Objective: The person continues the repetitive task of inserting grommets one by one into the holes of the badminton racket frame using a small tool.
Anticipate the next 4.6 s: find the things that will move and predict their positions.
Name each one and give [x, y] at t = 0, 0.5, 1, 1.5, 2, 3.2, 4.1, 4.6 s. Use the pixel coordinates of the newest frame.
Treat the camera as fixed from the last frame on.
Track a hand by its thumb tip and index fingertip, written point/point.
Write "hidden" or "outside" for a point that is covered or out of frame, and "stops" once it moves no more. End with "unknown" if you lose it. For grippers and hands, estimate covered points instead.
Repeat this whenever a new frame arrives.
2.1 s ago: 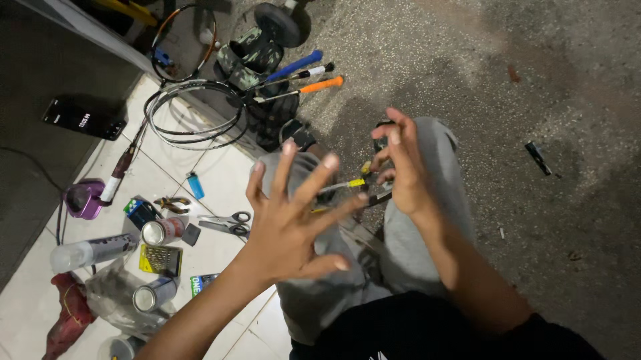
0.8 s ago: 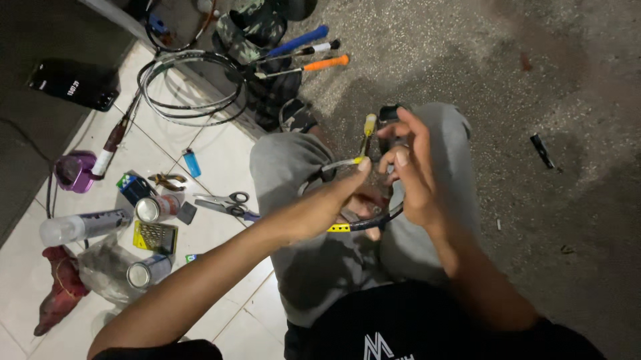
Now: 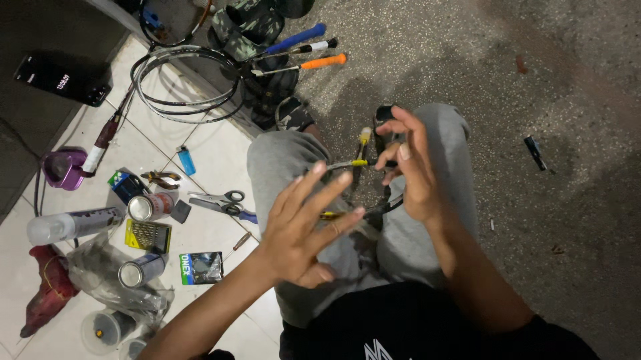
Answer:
black and yellow badminton racket: [360, 170] [354, 164] [357, 171] [357, 170] [367, 166] [363, 203] [361, 173] [362, 171]
left hand: [329, 282]/[362, 215] [364, 166]/[352, 247] [349, 304]/[370, 239] [321, 218]/[369, 203] [350, 289]/[385, 209] [390, 154]/[389, 199] [319, 157]/[365, 164] [355, 154]/[365, 189]
right hand: [402, 148]/[394, 113] [400, 149]/[391, 113] [402, 147]/[392, 113] [399, 141]/[389, 110] [404, 133]/[391, 106] stops

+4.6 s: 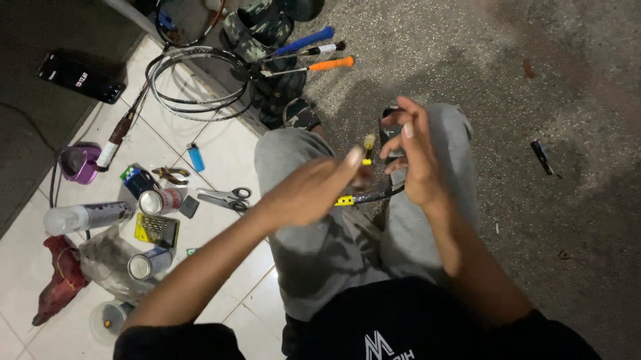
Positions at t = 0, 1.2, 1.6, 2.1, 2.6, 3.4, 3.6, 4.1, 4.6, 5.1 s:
black and yellow badminton racket: [367, 166] [365, 163] [372, 166] [372, 167] [357, 198] [368, 166] [366, 167] [364, 168] [361, 168] [356, 168]
left hand: [359, 145]/[369, 183] [376, 133]/[387, 210] [365, 291]/[395, 219] [362, 264]/[387, 195] [364, 121]/[387, 144] [368, 271]/[381, 202] [366, 254]/[382, 190] [310, 209]/[368, 196] [316, 264]/[352, 199] [316, 242]/[360, 198]

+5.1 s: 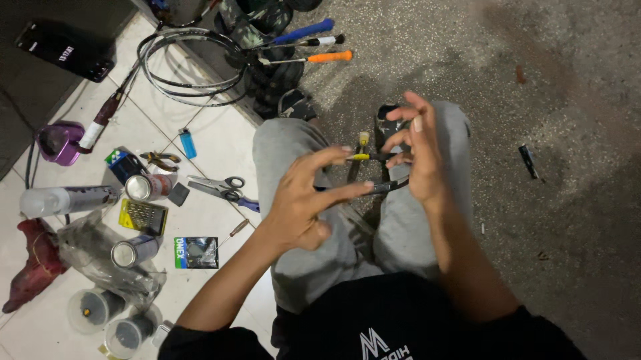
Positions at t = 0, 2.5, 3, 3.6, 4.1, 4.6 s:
black and yellow badminton racket: [360, 160] hidden [345, 144] [337, 152] stops
left hand: [323, 231]/[366, 188] outside outside [278, 118]/[245, 79] outside outside

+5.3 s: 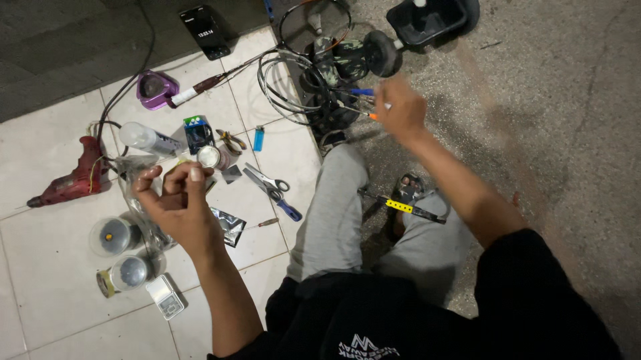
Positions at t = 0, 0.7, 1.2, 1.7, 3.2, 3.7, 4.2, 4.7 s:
clear plastic strip: hidden hidden hidden hidden [416, 193] [421, 193] [412, 200] [416, 226]
left hand: [197, 170]/[158, 172] [286, 161]/[248, 148] [400, 152]/[378, 134] [390, 164]/[384, 152] [411, 216]/[411, 184] [412, 212]/[414, 189] [414, 210]/[418, 202] [413, 212]/[415, 205]
right hand: [374, 98]/[378, 99] [376, 135]/[375, 104] [431, 163]/[399, 152] [506, 155]/[497, 149] [423, 200]/[435, 170] [421, 181]/[420, 174] [410, 203]/[404, 201] [424, 245]/[427, 226]

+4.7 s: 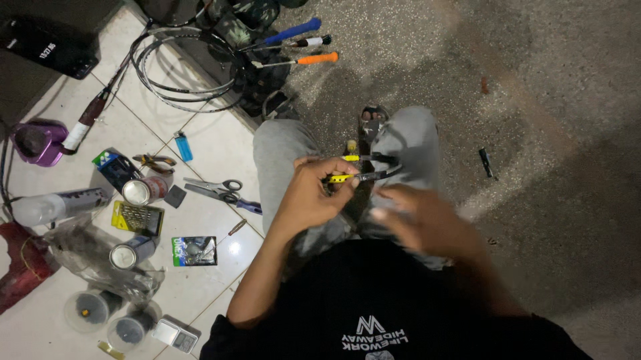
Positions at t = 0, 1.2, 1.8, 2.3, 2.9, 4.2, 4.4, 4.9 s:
clear plastic strip: [365, 194] hidden hidden hidden hidden [368, 154] [368, 160] [368, 175]
left hand: [354, 181]/[354, 174] [354, 184]/[359, 166] [353, 183]/[359, 176] [357, 181]/[357, 175] [356, 180]/[360, 165] [357, 177]/[363, 171] [356, 179]/[364, 165] [357, 180]/[364, 178]
right hand: [381, 210]/[379, 186] [351, 107]/[333, 127] [386, 181]/[412, 111] [365, 230]/[367, 223] [353, 152]/[353, 147] [363, 127]/[369, 140] [358, 159]/[358, 163] [408, 161]/[423, 99]

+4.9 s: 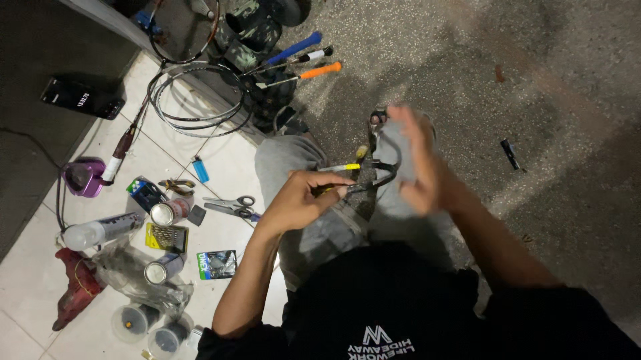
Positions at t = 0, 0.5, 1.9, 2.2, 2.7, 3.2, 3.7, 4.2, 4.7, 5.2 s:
clear plastic strip: [358, 184] [359, 198] [361, 205] [363, 203] [363, 199] [364, 195] [364, 192] [362, 202] [365, 200] [368, 201]
right hand: [397, 168]/[399, 108] [369, 210]/[365, 203] [371, 222]/[367, 220] [377, 219]/[372, 218] [353, 172]/[355, 174] [377, 162]/[379, 122] [369, 189]/[378, 177] [371, 211]/[390, 207] [368, 206]/[377, 209] [372, 208]/[380, 204]

